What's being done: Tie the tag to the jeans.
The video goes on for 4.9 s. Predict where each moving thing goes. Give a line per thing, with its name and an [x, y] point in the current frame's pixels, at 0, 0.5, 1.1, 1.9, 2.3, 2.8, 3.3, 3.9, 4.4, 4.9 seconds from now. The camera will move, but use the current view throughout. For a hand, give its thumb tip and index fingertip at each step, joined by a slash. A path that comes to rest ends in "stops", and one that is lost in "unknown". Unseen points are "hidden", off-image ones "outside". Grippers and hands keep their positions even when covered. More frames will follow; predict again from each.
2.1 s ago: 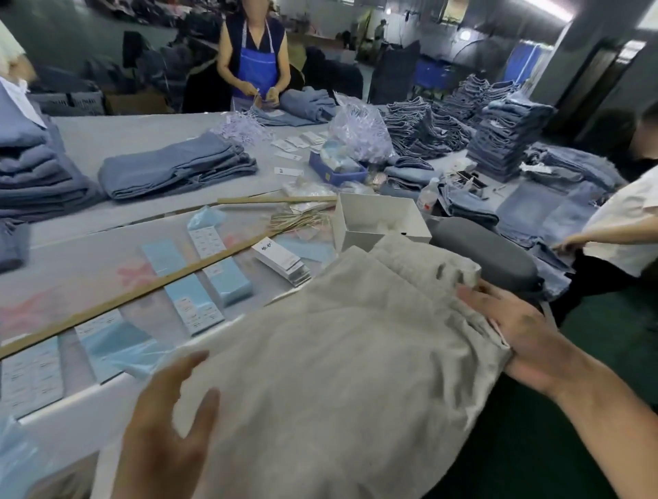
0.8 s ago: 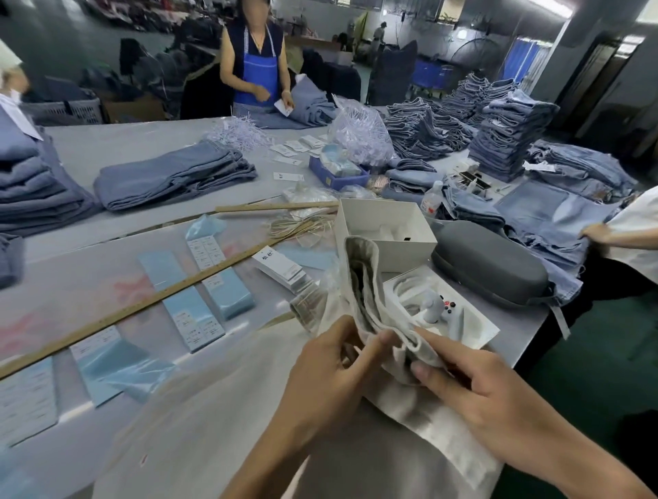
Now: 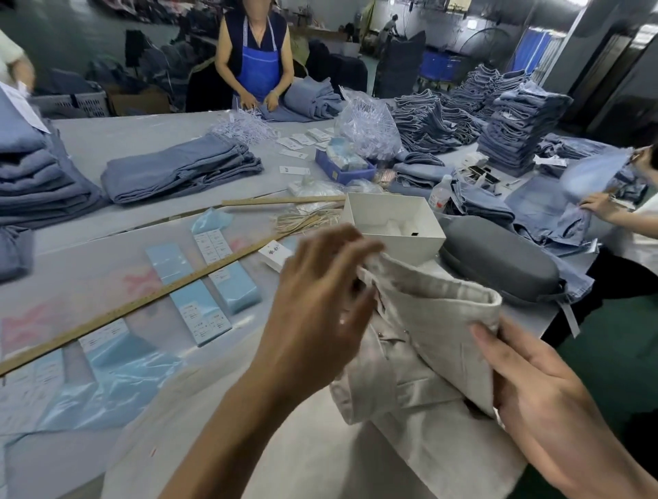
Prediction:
beige trousers: [334, 427] [341, 420] [329, 420] [338, 423] [345, 415] [343, 414] [342, 413] [331, 415] [326, 421] [322, 421]
left hand: [376, 286]/[375, 244] [417, 306]/[412, 296] [443, 379]/[475, 341] [358, 342]/[329, 294] [408, 349]/[414, 338] [427, 372]/[425, 349] [422, 360]/[439, 351] [424, 336]/[437, 327] [426, 334]/[451, 328] [428, 317]/[444, 314]
right hand: [473, 330]/[442, 297] [507, 304]/[458, 300] [433, 301]/[426, 295] [449, 302]/[431, 300] [441, 316]/[417, 308] [467, 314]/[453, 297] [465, 328]/[444, 301] [463, 330]/[454, 300] [474, 349]/[458, 333] [459, 340]/[449, 346]

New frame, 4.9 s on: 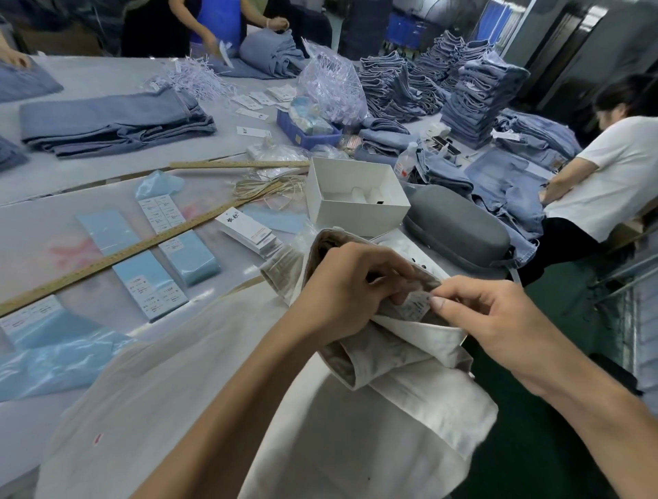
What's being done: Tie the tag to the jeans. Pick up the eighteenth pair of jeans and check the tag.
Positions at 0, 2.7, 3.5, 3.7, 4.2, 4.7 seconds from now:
beige trousers: [288, 391] [100, 377] hidden hidden hidden hidden
short blue label strip: hidden [4, 378] outside outside outside outside
left hand: [397, 280]/[413, 277] [57, 423]/[52, 400] outside outside outside outside
right hand: [428, 302]/[419, 308] [106, 310]/[99, 313] [87, 385]/[77, 392] [35, 354]/[24, 362] outside outside

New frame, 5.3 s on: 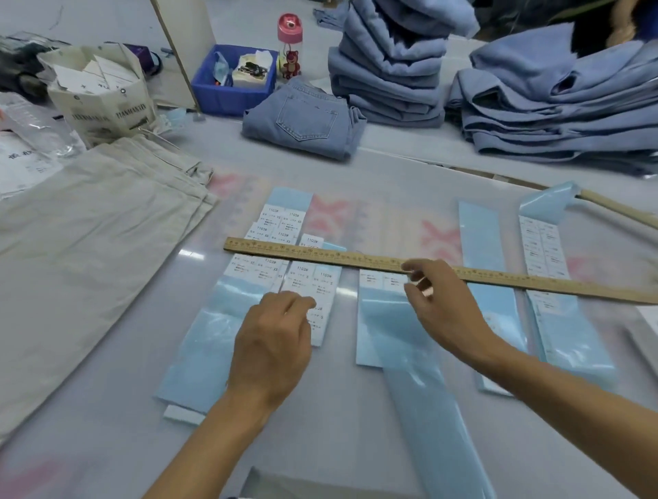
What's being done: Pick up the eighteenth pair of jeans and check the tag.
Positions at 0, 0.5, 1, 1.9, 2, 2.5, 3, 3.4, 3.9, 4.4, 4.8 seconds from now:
long blue label strip: [406, 360] [390, 375] [381, 382] [378, 387] [378, 389] [377, 384] [378, 391] [378, 390] [381, 387] [394, 357] [394, 357]
small white size sticker: [395, 282] [395, 282] [395, 282] [395, 282] [395, 282] [401, 306] [402, 308] [401, 308] [446, 244] outside outside
left hand: [296, 318]/[308, 303] [379, 336]/[390, 303] [377, 350]/[389, 341] [384, 349]/[381, 319] [386, 349]/[384, 325] [382, 348]/[384, 328] [381, 348]/[384, 325] [380, 348]/[383, 325] [391, 343]/[387, 326] [417, 315]/[416, 306] outside
right hand: [407, 285]/[405, 267] [413, 437]/[408, 438] [418, 292]/[407, 285] [403, 321]/[400, 302] [403, 322]/[400, 303] [403, 317]/[402, 310] [402, 320]/[404, 317] [402, 316]/[400, 312] [450, 239]/[447, 240] outside outside

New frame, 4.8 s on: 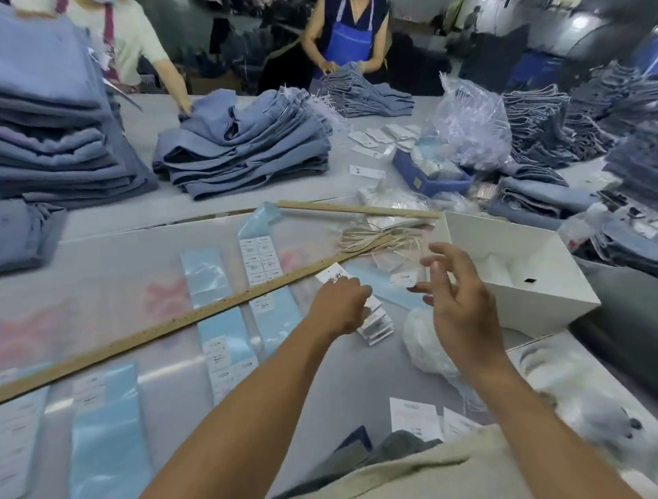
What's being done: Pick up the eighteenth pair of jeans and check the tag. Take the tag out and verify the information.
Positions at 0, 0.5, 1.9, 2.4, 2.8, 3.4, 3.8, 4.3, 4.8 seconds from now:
long blue label strip: [108, 437] [108, 437] [108, 437] [108, 437] [108, 437] [108, 437] [108, 437] [108, 437] [108, 470]
small white size sticker: [404, 278] [394, 316] [460, 467] outside outside outside outside [189, 400] [174, 423]
white hang tag with calligraphy: [350, 288] [350, 292] outside outside outside outside outside [212, 358] [193, 409]
left hand: [366, 307]/[362, 295] [365, 299]/[357, 303] outside outside outside outside outside [175, 376]/[164, 360] [120, 414]/[129, 399]
right hand: [438, 260]/[428, 245] [424, 289]/[413, 282] [501, 442]/[533, 388] outside outside outside outside [176, 417]/[178, 387] [176, 388]/[167, 409]

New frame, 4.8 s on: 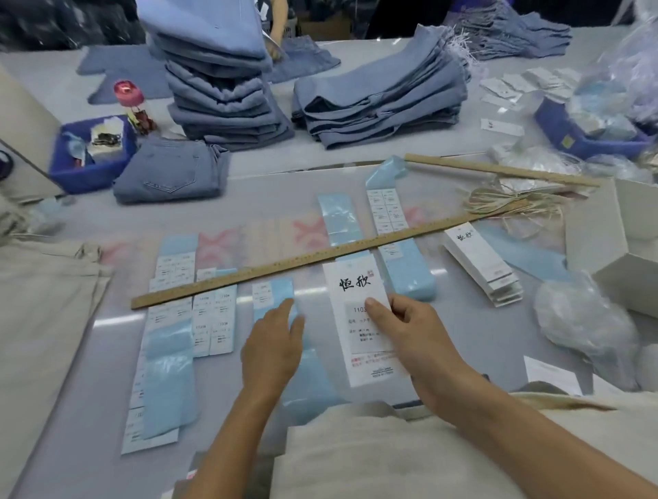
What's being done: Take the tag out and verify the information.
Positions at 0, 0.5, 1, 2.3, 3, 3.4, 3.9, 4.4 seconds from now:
long wooden ruler: [341, 250] [341, 250] [341, 250] [341, 250] [341, 250] [339, 237] [341, 258] [334, 251]
long blue label strip: [290, 350] [292, 337] [293, 341] [298, 346] [291, 337] [290, 330] stops
small white size sticker: [365, 324] [366, 325] [363, 325] [363, 327] [366, 328] [367, 329] [360, 333] [554, 311]
white hang tag with calligraphy: [363, 320] [364, 320] [361, 321] [361, 322] [364, 324] [365, 325] [359, 329] [552, 303]
left hand: [302, 313]/[302, 305] [292, 299]/[278, 319] [289, 308]/[244, 296] [303, 321]/[297, 303] [262, 270]/[270, 259] [249, 257]/[252, 254] [230, 288]/[242, 268] [395, 283]/[412, 282]
right hand: [368, 298]/[359, 313] [370, 296]/[359, 307] [367, 298]/[357, 308] [365, 298]/[356, 308] [366, 297]/[356, 307] [366, 295]/[358, 307] [362, 298]/[354, 305] [565, 274]/[536, 281]

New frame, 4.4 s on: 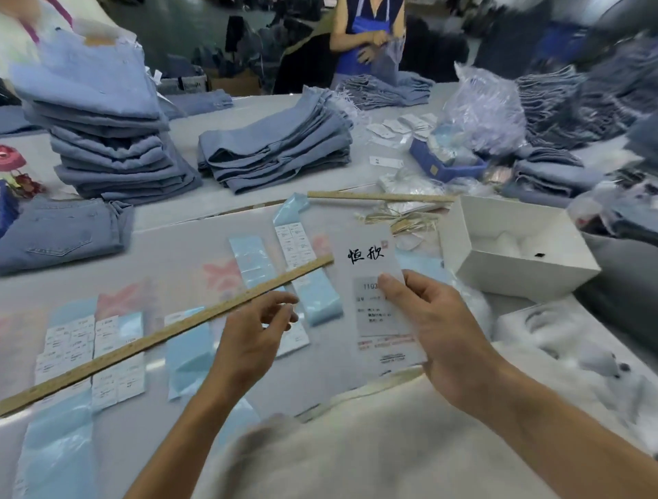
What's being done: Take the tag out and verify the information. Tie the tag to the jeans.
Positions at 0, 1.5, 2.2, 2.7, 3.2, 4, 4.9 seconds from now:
small white size sticker: [380, 305] [602, 443] [630, 438] outside outside outside outside
white hang tag with calligraphy: [378, 298] [591, 424] [630, 436] outside outside outside outside
thin white tag string: hidden [491, 373] [633, 360] [561, 458] [532, 468] hidden [569, 483]
left hand: [287, 306]/[299, 303] [591, 386]/[593, 374] [558, 335]/[588, 369] [597, 488]/[575, 478] [563, 481]/[562, 487] [527, 472]/[494, 413] outside/[586, 490]
right hand: [382, 276]/[367, 284] [490, 377]/[488, 379] [636, 332]/[613, 328] [596, 443]/[570, 412] [596, 468]/[589, 439] outside [572, 486]/[578, 491]

